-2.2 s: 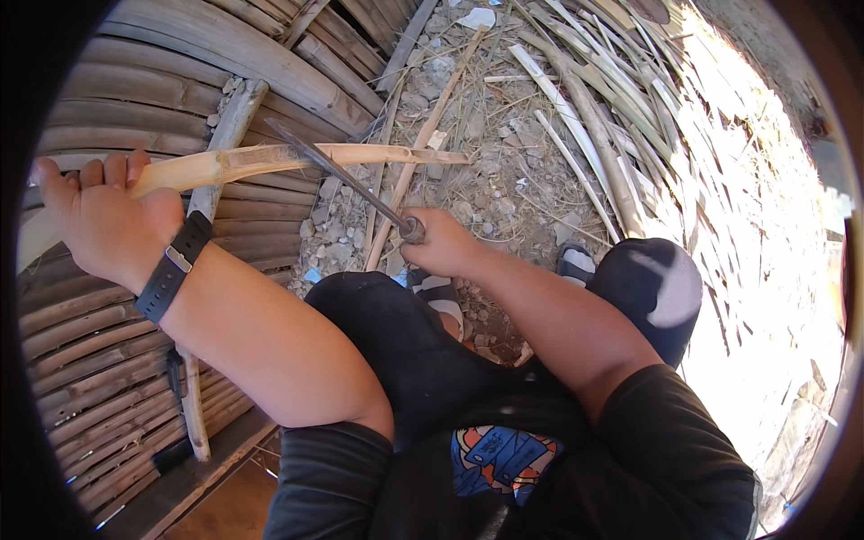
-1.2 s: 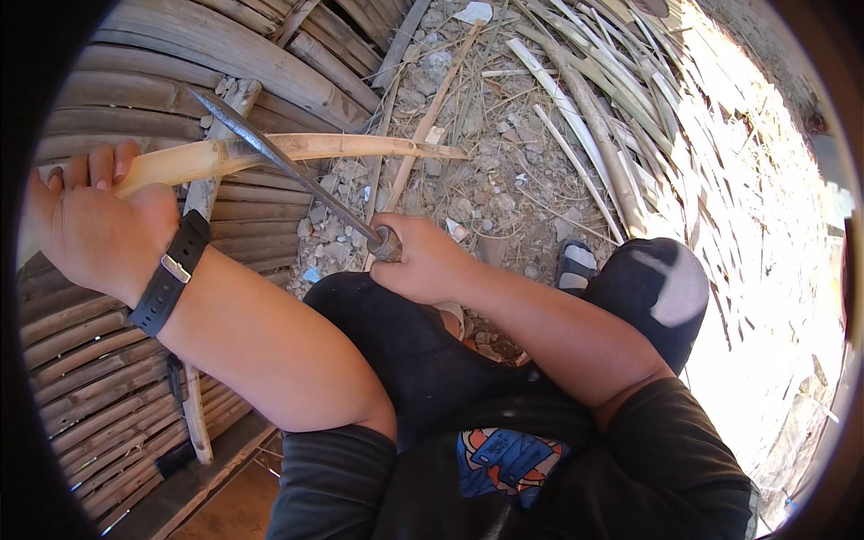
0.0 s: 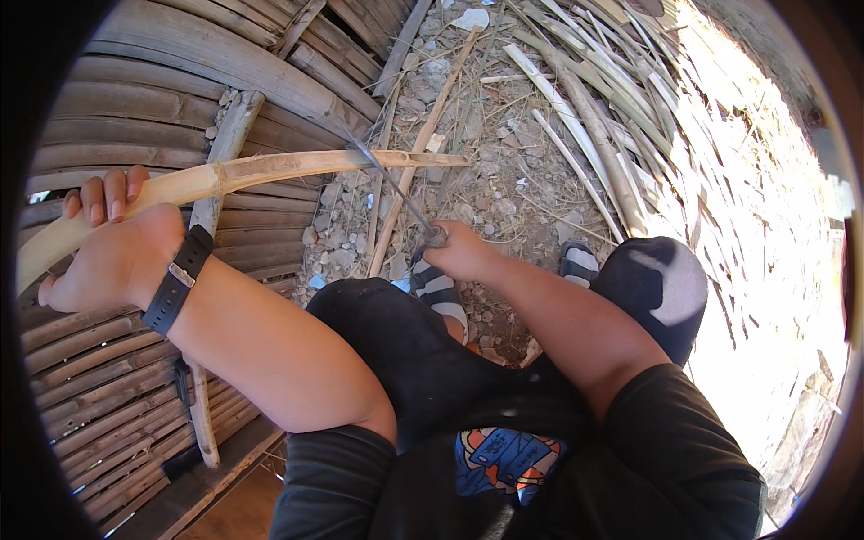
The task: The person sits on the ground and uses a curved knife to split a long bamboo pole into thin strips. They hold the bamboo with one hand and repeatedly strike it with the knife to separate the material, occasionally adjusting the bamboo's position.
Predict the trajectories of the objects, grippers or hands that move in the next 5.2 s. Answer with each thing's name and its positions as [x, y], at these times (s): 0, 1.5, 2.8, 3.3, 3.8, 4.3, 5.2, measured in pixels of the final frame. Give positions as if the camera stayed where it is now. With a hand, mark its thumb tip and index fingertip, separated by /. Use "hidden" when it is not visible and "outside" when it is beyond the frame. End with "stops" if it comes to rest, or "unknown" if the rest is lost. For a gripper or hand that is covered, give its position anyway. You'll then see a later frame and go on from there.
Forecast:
curved knife with wooden handle: [400, 193] [374, 182] [441, 191] [425, 187] [382, 150] [383, 97] [732, 128]
narrow tan bamboo strip: [243, 173] [250, 165] [242, 176] [242, 172] [245, 172] [245, 191] hidden
left hand: [47, 275]/[78, 210] [41, 234]/[67, 205] [40, 281]/[76, 212] [35, 279]/[73, 208] [45, 232]/[63, 229] [38, 290]/[49, 267] unknown
right hand: [422, 257]/[422, 244] [396, 248]/[396, 227] [446, 245]/[454, 247] [435, 245]/[441, 244] [387, 215]/[400, 198] [391, 207]/[401, 150] [730, 176]/[739, 169]

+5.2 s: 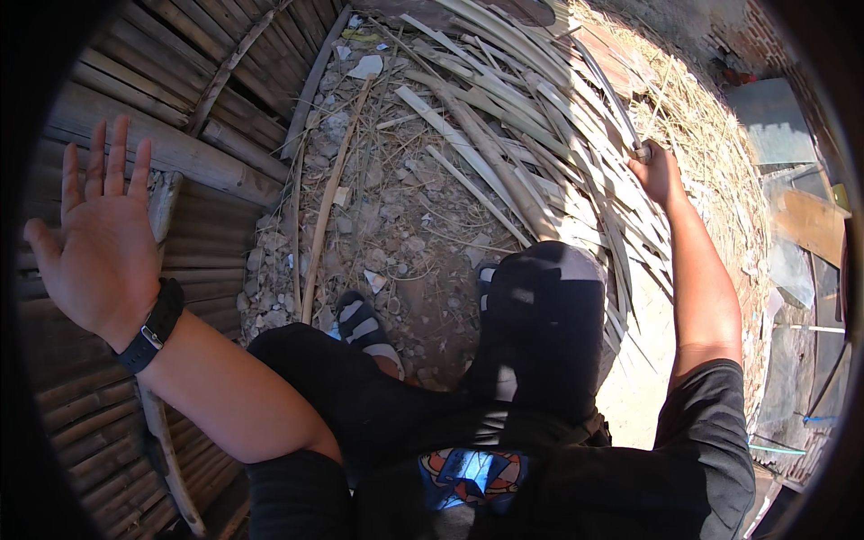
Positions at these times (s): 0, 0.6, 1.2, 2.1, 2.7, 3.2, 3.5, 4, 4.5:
curved knife with wooden handle: [622, 113] [567, 176] [523, 224] [537, 201] [545, 186] [502, 200] [512, 195] [552, 98] [512, 144]
wide green-backed bamboo slat: [456, 139] [456, 139] [456, 139] [456, 139] [456, 139] [456, 139] [479, 154] [474, 91] [352, 113]
right hand: [627, 160]/[637, 150] [555, 259]/[560, 249] [546, 261]/[553, 250] [555, 245]/[561, 245] [540, 227]/[546, 219] [520, 235]/[533, 225] [524, 232]/[532, 223] [553, 161]/[558, 151] [493, 172]/[495, 155]

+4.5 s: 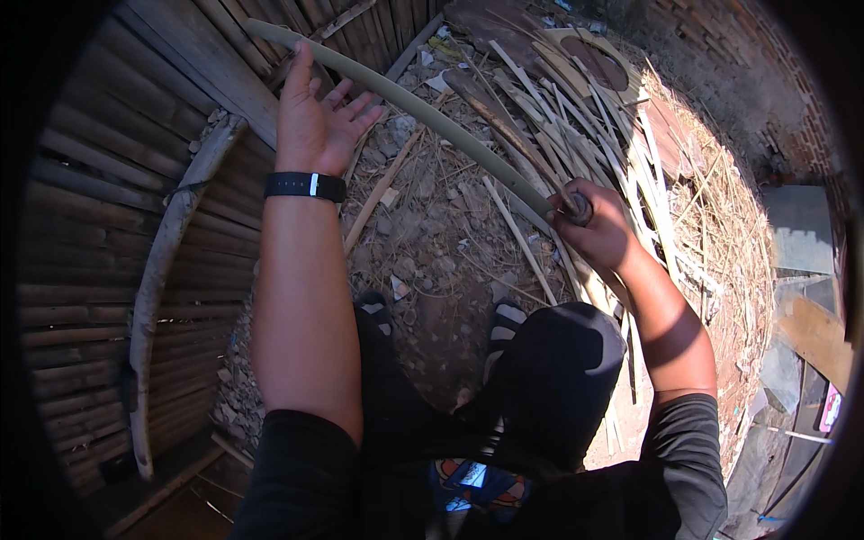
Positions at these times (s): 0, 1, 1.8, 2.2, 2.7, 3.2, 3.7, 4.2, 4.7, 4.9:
curved knife with wooden handle: [578, 202] [447, 119] [417, 231] [430, 247] [424, 252] [418, 224] [587, 61] hidden hidden hidden
wide green-backed bamboo slat: [439, 124] [266, 160] [259, 182] [259, 185] [244, 191] [243, 167] outside outside outside outside
left hand: [307, 46]/[318, 79] [102, 131]/[142, 140] [112, 145]/[134, 155] [112, 156]/[132, 161] [104, 165]/[124, 168] [132, 151]/[164, 157] [389, 1]/[396, 5] outside outside outside
right hand: [554, 222]/[560, 207] [428, 210]/[451, 198] [416, 285]/[427, 273] [418, 289]/[426, 286] [404, 291]/[412, 293] [410, 277]/[414, 271] [591, 137]/[620, 128] unknown

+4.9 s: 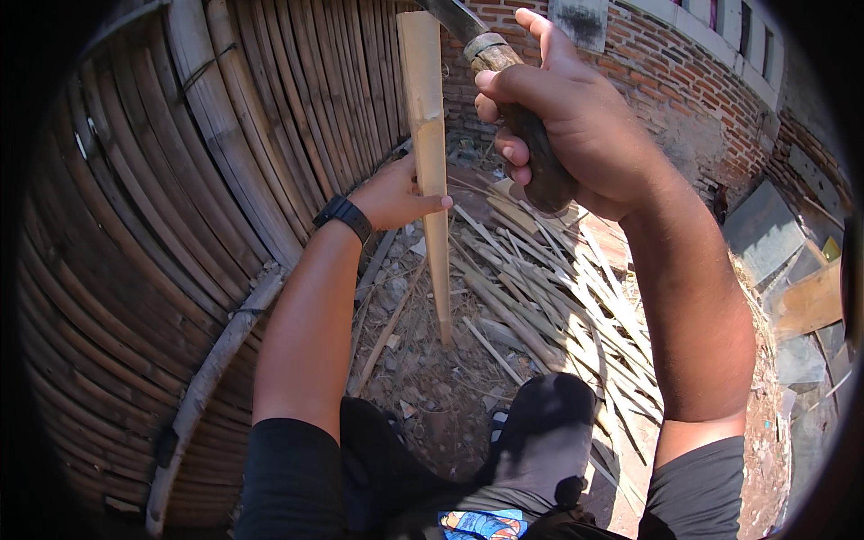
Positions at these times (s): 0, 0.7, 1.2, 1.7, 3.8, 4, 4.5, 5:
curved knife with wooden handle: [473, 34] [392, 69] [313, 78] [303, 66] [307, 55] [303, 50] [316, 38] [318, 46]
wide green-backed bamboo slat: [432, 169] [429, 254] [391, 201] [390, 169] [404, 173] [389, 165] [402, 177] [411, 175]
thick round bamboo stick: [516, 324] hidden hidden hidden [572, 247] [671, 153] [682, 119] [772, 139]
left hand: [445, 182]/[438, 178] [407, 75]/[420, 101] [314, 93]/[337, 131] [284, 76]/[311, 98] [296, 52]/[310, 81] [298, 48]/[309, 81] [307, 34]/[311, 71] [325, 33]/[325, 70]
right hand: [506, 80]/[547, 30] [381, 156]/[456, 48] [382, 230]/[394, 192] [391, 187]/[400, 177] [626, 359]/[632, 350] [686, 288]/[695, 270] [739, 238]/[725, 187] [750, 208]/[749, 168]

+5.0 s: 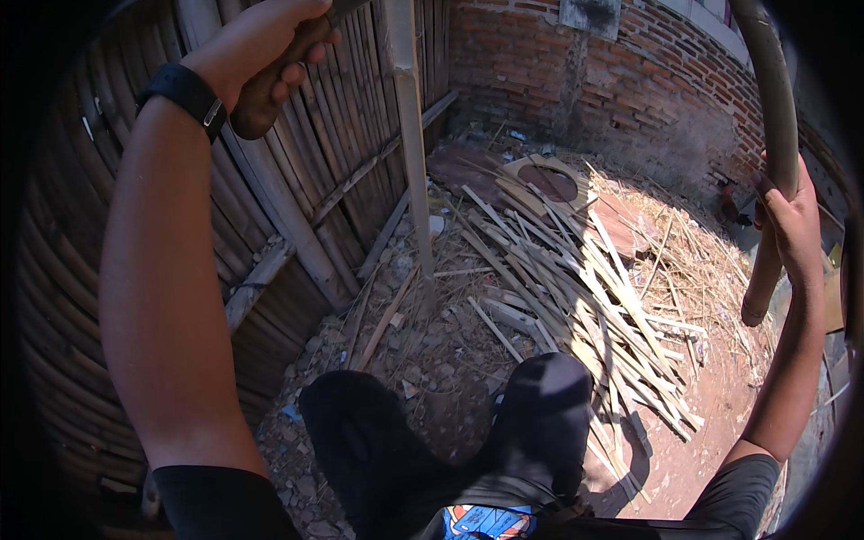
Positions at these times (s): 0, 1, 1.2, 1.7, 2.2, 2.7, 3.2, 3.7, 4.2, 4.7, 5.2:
curved knife with wooden handle: [321, 16] [339, 58] [347, 58] [350, 84] [361, 93] [381, 119] [390, 124] [389, 172] [396, 166] [400, 199] [406, 233]
wide green-backed bamboo slat: [412, 142] [409, 175] [413, 172] [416, 184] [420, 181] [422, 191] [426, 195] [418, 192] [423, 204] [418, 215] [421, 211]
thick round bamboo stick: [779, 121] [627, 150] [632, 146] [618, 163] [624, 151] [592, 183] [695, 145] [549, 208] [567, 199] [554, 210] [495, 250]
left hand: [328, 2]/[328, 40] [325, 57]/[326, 92] [331, 60]/[333, 96] [334, 75]/[330, 111] [350, 110]/[323, 142] [375, 138]/[341, 159] [383, 146]/[357, 172] [387, 192]/[355, 215] [394, 192]/[362, 215] [398, 220]/[372, 237] [409, 247]/[384, 258]
right hand: [757, 190]/[756, 150] [668, 252]/[663, 213] [669, 248]/[667, 211] [659, 264]/[657, 220] [658, 264]/[660, 230] [638, 286]/[642, 248] [666, 234]/[674, 213] [603, 304]/[608, 274] [589, 282]/[596, 250] [580, 287]/[583, 267] [556, 329]/[564, 297]

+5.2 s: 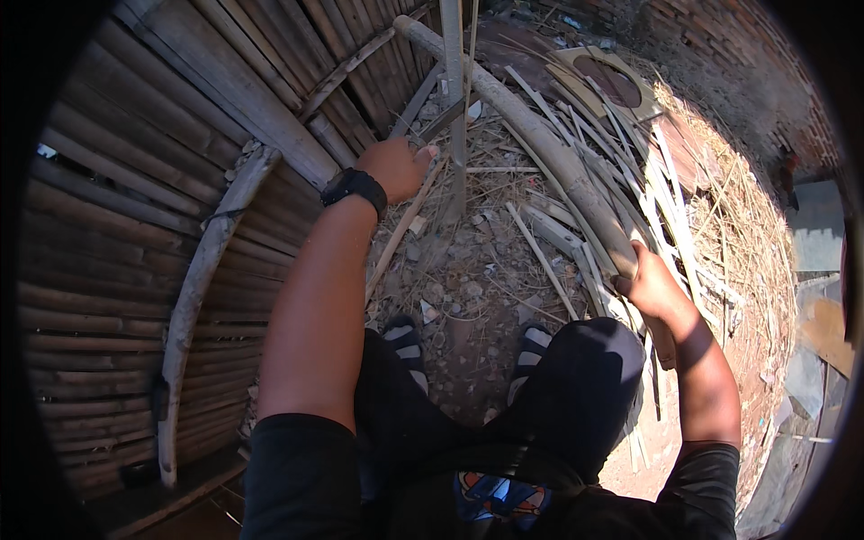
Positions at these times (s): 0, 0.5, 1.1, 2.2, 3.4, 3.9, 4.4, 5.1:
curved knife with wooden handle: [435, 127] [444, 125] [457, 153] [463, 162] [452, 233] [459, 229] [491, 232] [548, 157]
wide green-backed bamboo slat: [456, 94] [456, 104] [472, 108] [482, 128] [469, 149] [475, 130] stops
thick round bamboo stick: [556, 159] [671, 134] [570, 169] [595, 182] [550, 215] [652, 267] [625, 241] [625, 241]
thin bamboo sliver: hidden hidden hidden hidden [427, 122] [387, 126] [387, 126] [547, 288]
left hand: [438, 147]/[402, 160] [439, 158]/[409, 172] [451, 186]/[423, 197] [458, 194]/[434, 202] [448, 252]/[428, 260] [447, 252]/[425, 261] [483, 252]/[456, 259] [546, 189]/[556, 201]
right hand: [620, 284]/[634, 241] [651, 238]/[658, 212] [620, 286]/[620, 259] [610, 288]/[615, 267] [601, 331]/[603, 317] [637, 350]/[646, 348] [630, 267]/[638, 248] [567, 222]/[569, 223]

